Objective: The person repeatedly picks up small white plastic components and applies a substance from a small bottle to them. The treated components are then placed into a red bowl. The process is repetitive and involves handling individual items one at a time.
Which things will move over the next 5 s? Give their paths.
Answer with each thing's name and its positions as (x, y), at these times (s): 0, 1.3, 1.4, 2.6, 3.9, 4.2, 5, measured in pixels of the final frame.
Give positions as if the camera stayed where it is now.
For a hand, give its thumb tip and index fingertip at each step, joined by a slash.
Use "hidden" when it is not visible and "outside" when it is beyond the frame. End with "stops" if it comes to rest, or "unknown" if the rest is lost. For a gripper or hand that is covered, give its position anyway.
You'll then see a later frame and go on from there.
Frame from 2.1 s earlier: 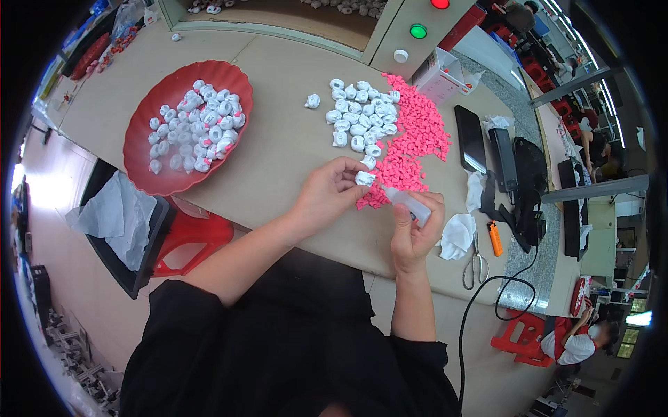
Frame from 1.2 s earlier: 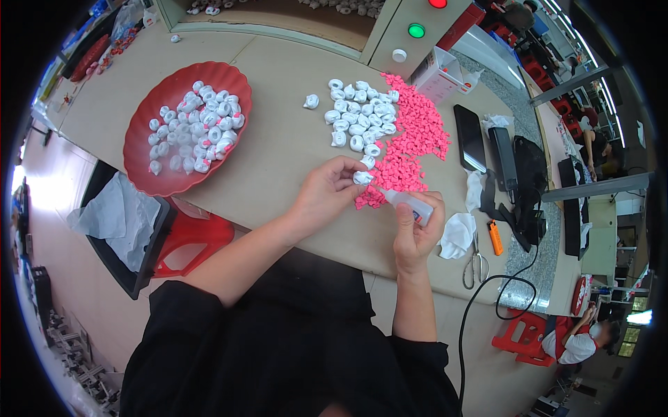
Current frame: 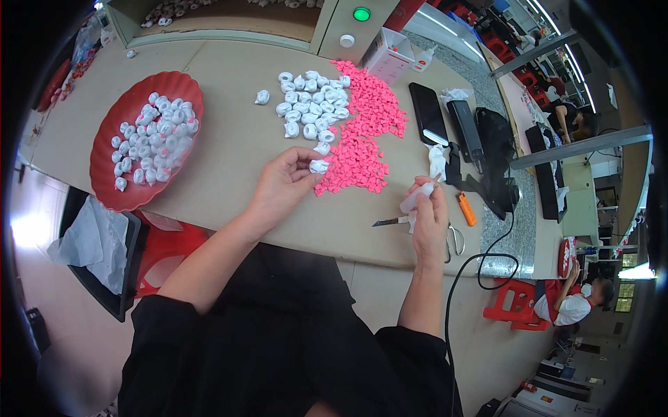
small translucent glue bottle: (416, 197) (378, 184) (376, 184) (357, 185) (367, 233) (352, 238) (358, 215)
tiny pink plastic piece: hidden hidden hidden (329, 178) (325, 234) (325, 231) (330, 207)
right hand: (410, 193)/(416, 182) (355, 176)/(355, 175) (352, 177)/(352, 174) (334, 176)/(334, 168) (346, 228)/(343, 221) (333, 236)/(339, 231) (337, 210)/(339, 202)

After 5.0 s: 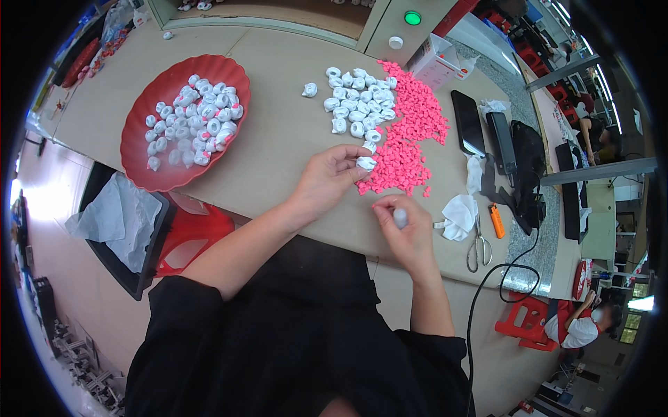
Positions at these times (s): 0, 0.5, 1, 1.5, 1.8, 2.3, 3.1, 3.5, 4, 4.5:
small translucent glue bottle: (400, 218) (407, 189) (406, 189) (402, 189) (395, 194) (386, 197) (405, 184) (398, 193) (388, 199) (388, 197)
tiny pink plastic piece: (374, 206) (376, 181) (375, 179) (373, 171) (372, 174) (371, 174) (374, 172) (375, 172) (370, 176) (370, 175)
left hand: (366, 172)/(371, 155) (370, 181)/(377, 166) (369, 180)/(376, 167) (370, 174)/(376, 164) (366, 174)/(374, 165) (366, 173)/(374, 164) (374, 173)/(376, 170) (371, 172)/(376, 167) stops
right hand: (380, 210)/(383, 203) (380, 180)/(387, 177) (381, 179)/(386, 173) (379, 175)/(380, 171) (376, 180)/(378, 176) (374, 184)/(379, 175) (386, 171)/(382, 170) (379, 177)/(380, 172) (373, 187)/(377, 177) (376, 182)/(376, 176)

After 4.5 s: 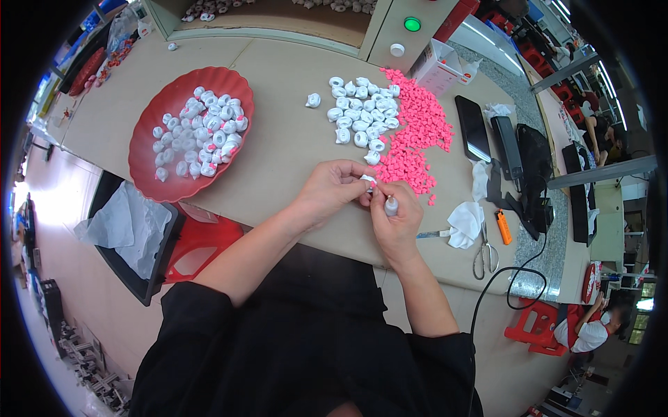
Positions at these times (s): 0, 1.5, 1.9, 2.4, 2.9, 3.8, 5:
small translucent glue bottle: (391, 206) (415, 198) (403, 186) (437, 189) (415, 209) (407, 207) (405, 207)
small white plastic component: (342, 136) (342, 136) (342, 136) (353, 171) (357, 182) stops
left hand: (369, 184)/(375, 175) (358, 169)/(366, 162) (305, 136)/(299, 125) (357, 179)/(361, 161) (358, 191)/(362, 175) stops
right hand: (378, 191)/(379, 186) (401, 184)/(405, 175) (401, 182)/(399, 171) (431, 188)/(438, 180) (406, 208)/(418, 198) (397, 207)/(409, 197) (391, 207)/(408, 197)

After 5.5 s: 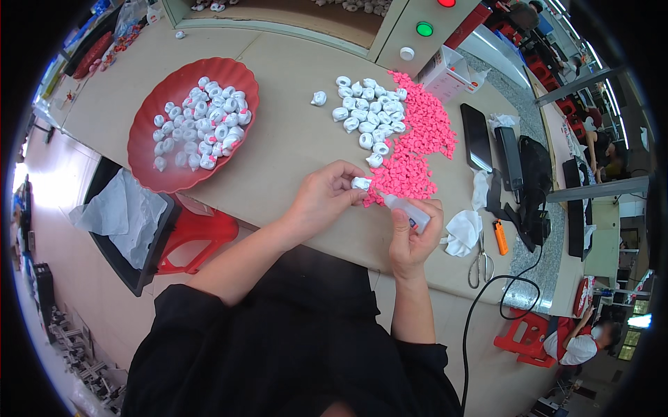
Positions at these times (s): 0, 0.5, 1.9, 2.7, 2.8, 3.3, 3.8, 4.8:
small translucent glue bottle: (409, 213) (409, 212) (424, 221) (421, 222) (415, 223) (411, 219) (404, 217) (404, 213)
small white plastic component: (361, 183) (360, 184) (354, 176) (373, 202) (374, 205) (375, 211) (370, 200) (373, 197)
tiny pink plastic piece: hidden hidden (402, 206) (390, 210) (383, 213) (379, 215) (374, 202) (378, 195)
left hand: (360, 193)/(362, 179) (359, 192)/(362, 178) (358, 183)/(358, 169) (370, 210)/(379, 193) (370, 212)/(380, 196) (368, 216)/(380, 205) (370, 205)/(377, 194) (370, 195)/(375, 194)
right hand: (395, 210)/(412, 202) (396, 211)/(412, 203) (409, 211)/(414, 207) (394, 214)/(397, 209) (385, 215)/(392, 211) (381, 216)/(390, 210) (379, 206)/(379, 199) (383, 201)/(382, 196)

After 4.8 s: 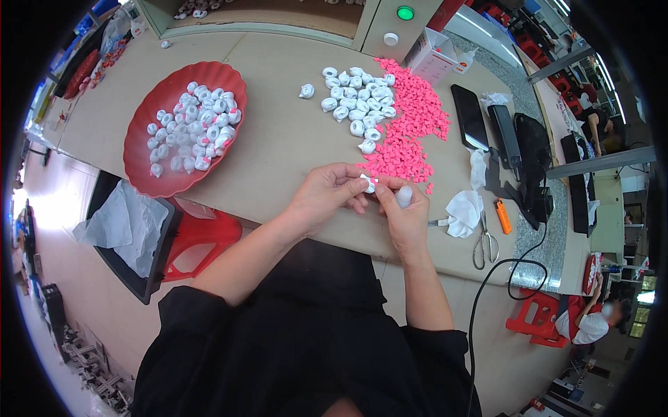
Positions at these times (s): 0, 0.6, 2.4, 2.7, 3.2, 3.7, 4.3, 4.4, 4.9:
small translucent glue bottle: (402, 197) (392, 212) (435, 176) (414, 193) (405, 197) stops
small white plastic component: (367, 147) (367, 147) (352, 169) stops
left hand: (365, 182)/(370, 180) (367, 187)/(370, 183) (356, 172)/(362, 161) (354, 178)/(362, 164) stops
right hand: (379, 187)/(377, 182) (376, 198)/(377, 191) (436, 176)/(441, 165) (409, 191)/(421, 180) (393, 199)/(409, 188) stops

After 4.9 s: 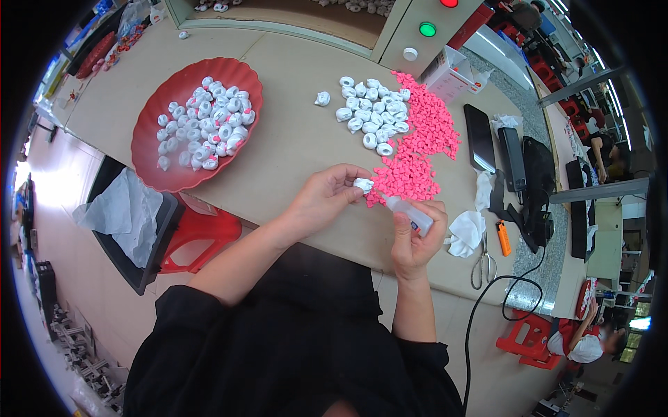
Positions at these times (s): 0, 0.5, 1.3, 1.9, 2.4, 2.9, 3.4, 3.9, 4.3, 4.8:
small translucent glue bottle: (411, 214) (410, 214) (471, 221) (456, 220) (415, 218) (413, 216) (409, 216) (397, 223) (411, 212) (409, 214)
small white plastic component: (363, 185) (363, 185) (375, 193) (375, 195) (379, 199) (379, 203) (377, 197) stops
tiny pink plastic piece: hidden hidden hidden (435, 207) (385, 206) (383, 206) (381, 200) (381, 203) (387, 195) (385, 196)
left hand: (362, 191)/(370, 178) (360, 193)/(370, 178) (372, 199)/(380, 184) (375, 202)/(383, 188) (376, 205)/(387, 193) (376, 208)/(388, 198) (379, 201)/(387, 192) (379, 202)/(388, 192) (378, 192)/(385, 194) (380, 195)/(388, 195)
right hand: (396, 213)/(415, 205) (396, 214)/(414, 206) (461, 219)/(473, 211) (436, 211)/(440, 208) (389, 209)/(396, 202) (387, 206)/(396, 201) (386, 204)/(387, 195) (384, 209)/(388, 202) (392, 200)/(390, 198) (390, 201)/(388, 197)

